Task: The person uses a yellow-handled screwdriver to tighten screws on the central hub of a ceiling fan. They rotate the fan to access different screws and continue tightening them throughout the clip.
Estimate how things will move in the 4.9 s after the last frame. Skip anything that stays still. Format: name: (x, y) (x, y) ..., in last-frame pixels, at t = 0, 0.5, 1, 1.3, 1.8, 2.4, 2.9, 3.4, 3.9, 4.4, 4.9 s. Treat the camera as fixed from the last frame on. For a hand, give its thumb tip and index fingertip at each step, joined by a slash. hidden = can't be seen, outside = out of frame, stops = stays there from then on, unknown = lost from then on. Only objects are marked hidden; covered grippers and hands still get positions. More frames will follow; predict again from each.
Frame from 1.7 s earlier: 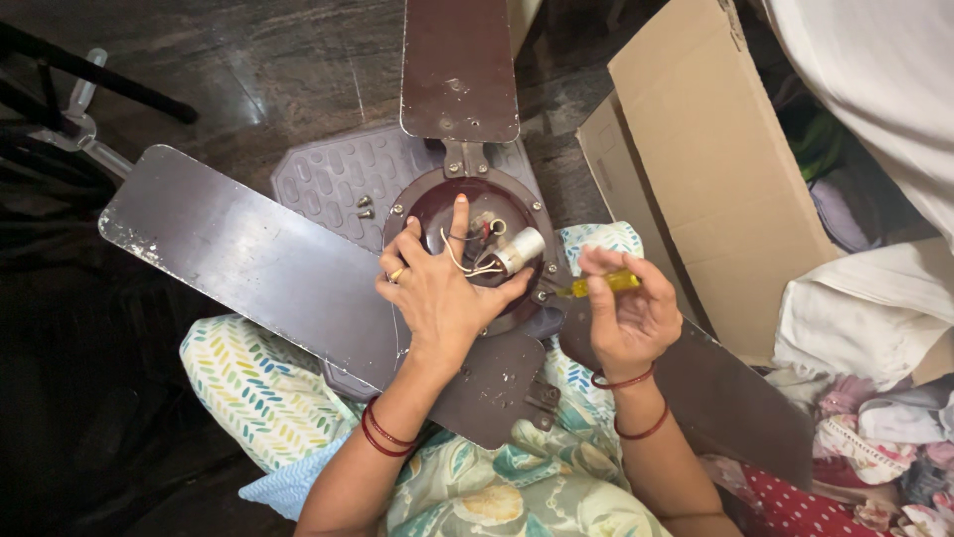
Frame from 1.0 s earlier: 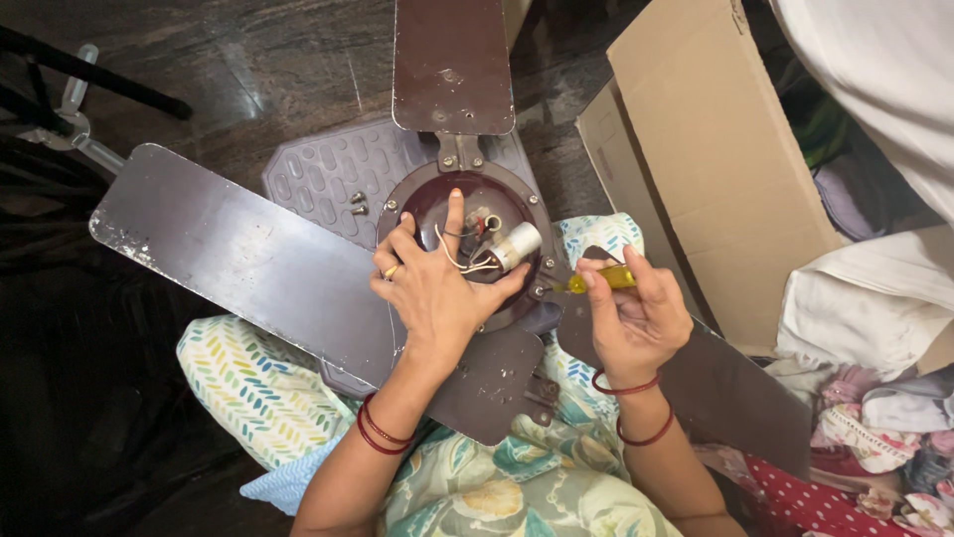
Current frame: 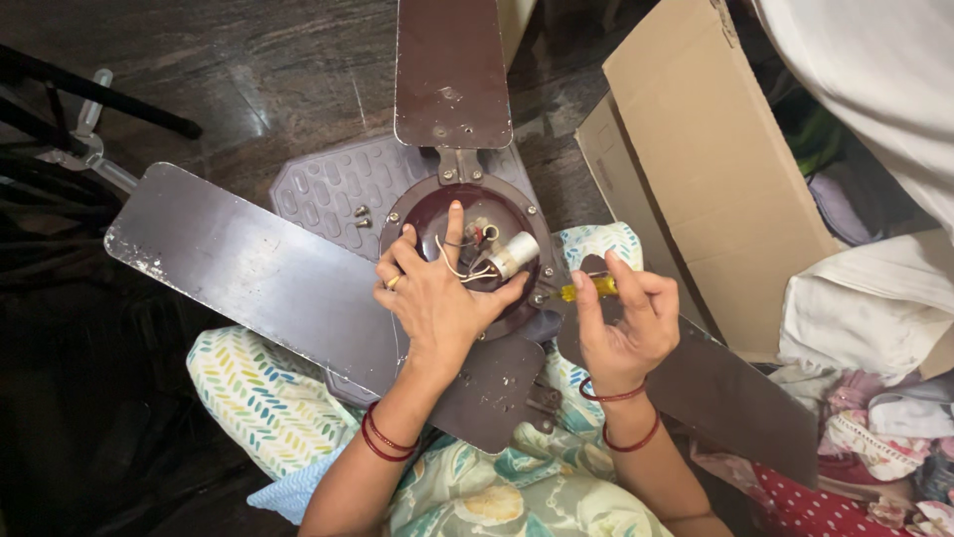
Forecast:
right hand: (579, 276)/(612, 256) (593, 291)/(629, 278) (589, 295)/(620, 279) (587, 296)/(615, 281) (597, 287)/(632, 274) (580, 294)/(616, 279) (580, 295)/(608, 275) (582, 299)/(605, 275) (568, 284)/(608, 267) (578, 284)/(606, 257) (584, 289)/(605, 262)

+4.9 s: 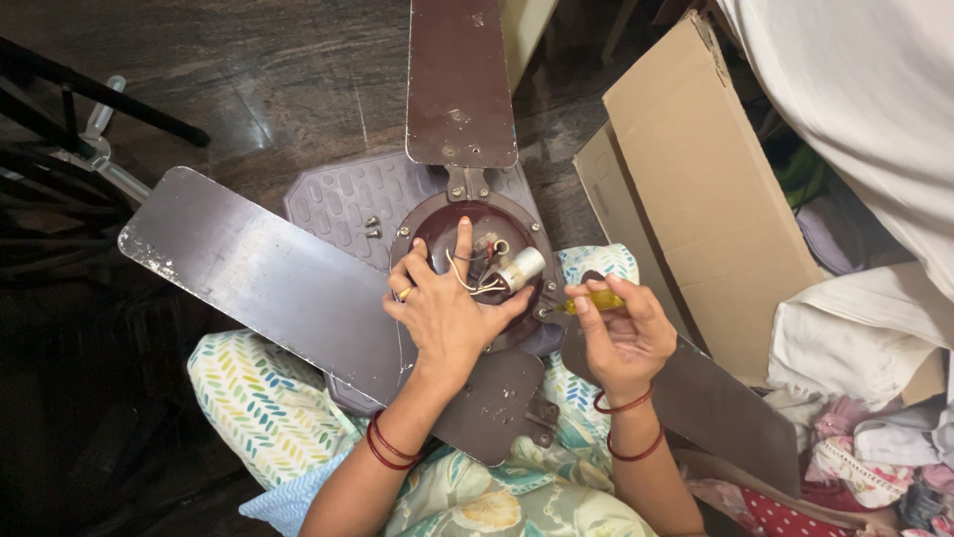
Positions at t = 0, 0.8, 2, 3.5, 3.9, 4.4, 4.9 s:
right hand: (586, 301)/(607, 275) (580, 311)/(604, 289) (593, 295)/(619, 278) (595, 290)/(620, 269) (590, 296)/(608, 277) (601, 302)/(635, 280) (582, 292)/(626, 277)

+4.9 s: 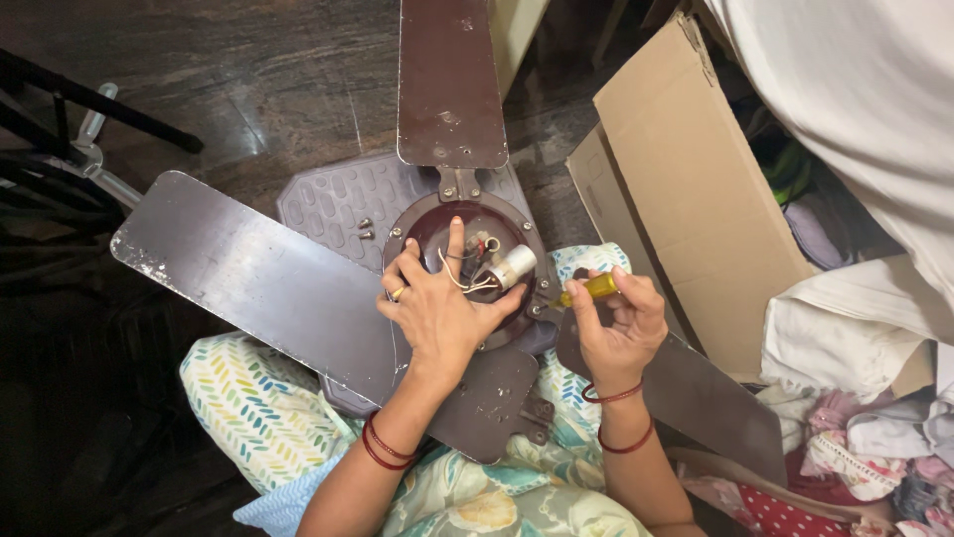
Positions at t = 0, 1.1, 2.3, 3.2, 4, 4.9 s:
right hand: (573, 289)/(617, 273) (588, 296)/(618, 272) (578, 307)/(602, 289) (582, 295)/(612, 283) (585, 302)/(606, 287) (589, 301)/(618, 279)

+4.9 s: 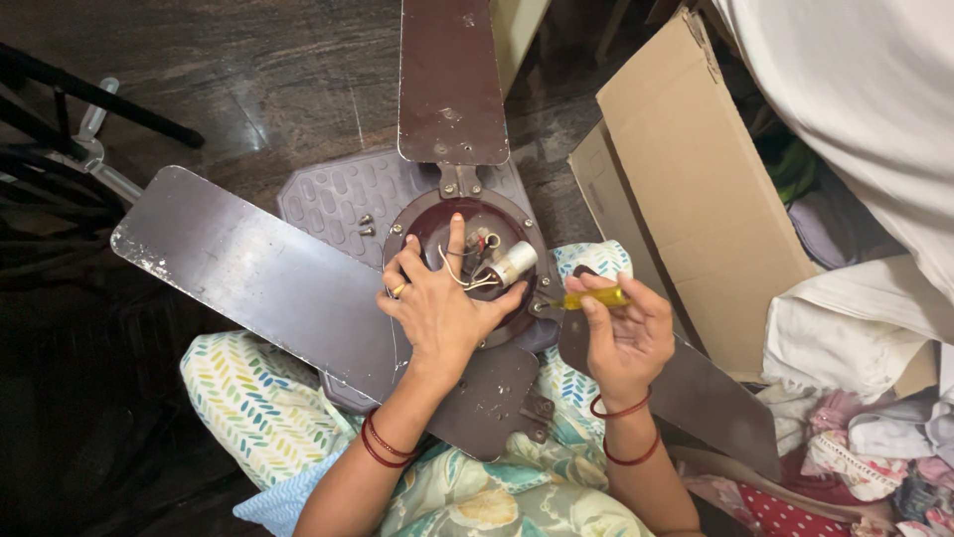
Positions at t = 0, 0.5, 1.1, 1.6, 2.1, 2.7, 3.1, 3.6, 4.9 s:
yellow-handled screwdriver: (587, 300) (596, 293) (591, 295) (589, 298) (586, 298) (574, 306) (575, 302) (576, 293) (634, 279)
right hand: (591, 299)/(621, 277) (602, 287)/(645, 268) (591, 288)/(634, 270) (594, 297)/(632, 273) (592, 299)/(617, 275) (581, 314)/(594, 295) (579, 305)/(590, 286) (576, 289)/(598, 268) (644, 274)/(676, 247)

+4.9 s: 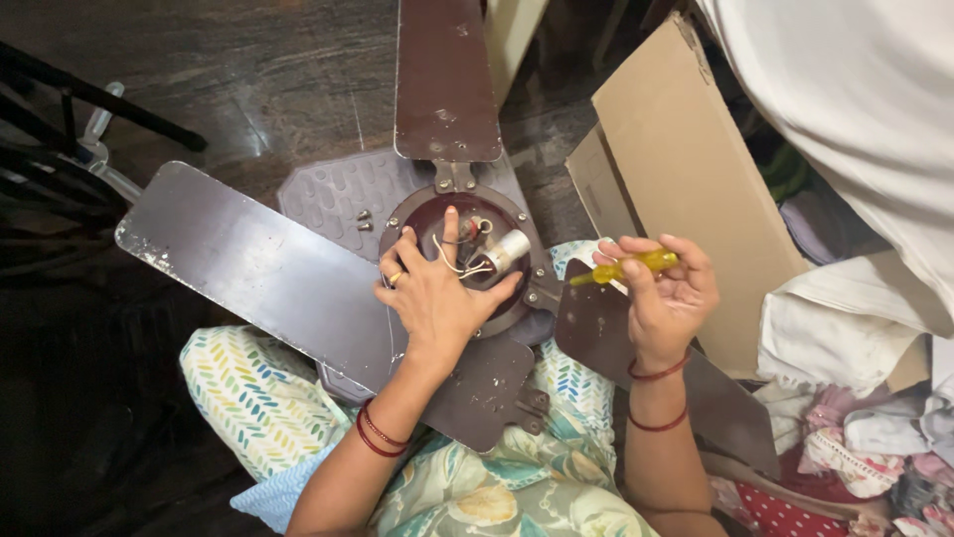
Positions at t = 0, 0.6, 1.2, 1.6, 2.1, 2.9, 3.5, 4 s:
yellow-handled screwdriver: (623, 268) (600, 252) (593, 254) (586, 249) (574, 257) stops
right hand: (632, 264)/(662, 236) (603, 242)/(633, 222) (593, 240)/(628, 218) (582, 240)/(617, 205) (572, 256)/(586, 227) (577, 250)/(616, 232) (569, 255)/(613, 238) (572, 261)/(612, 239)

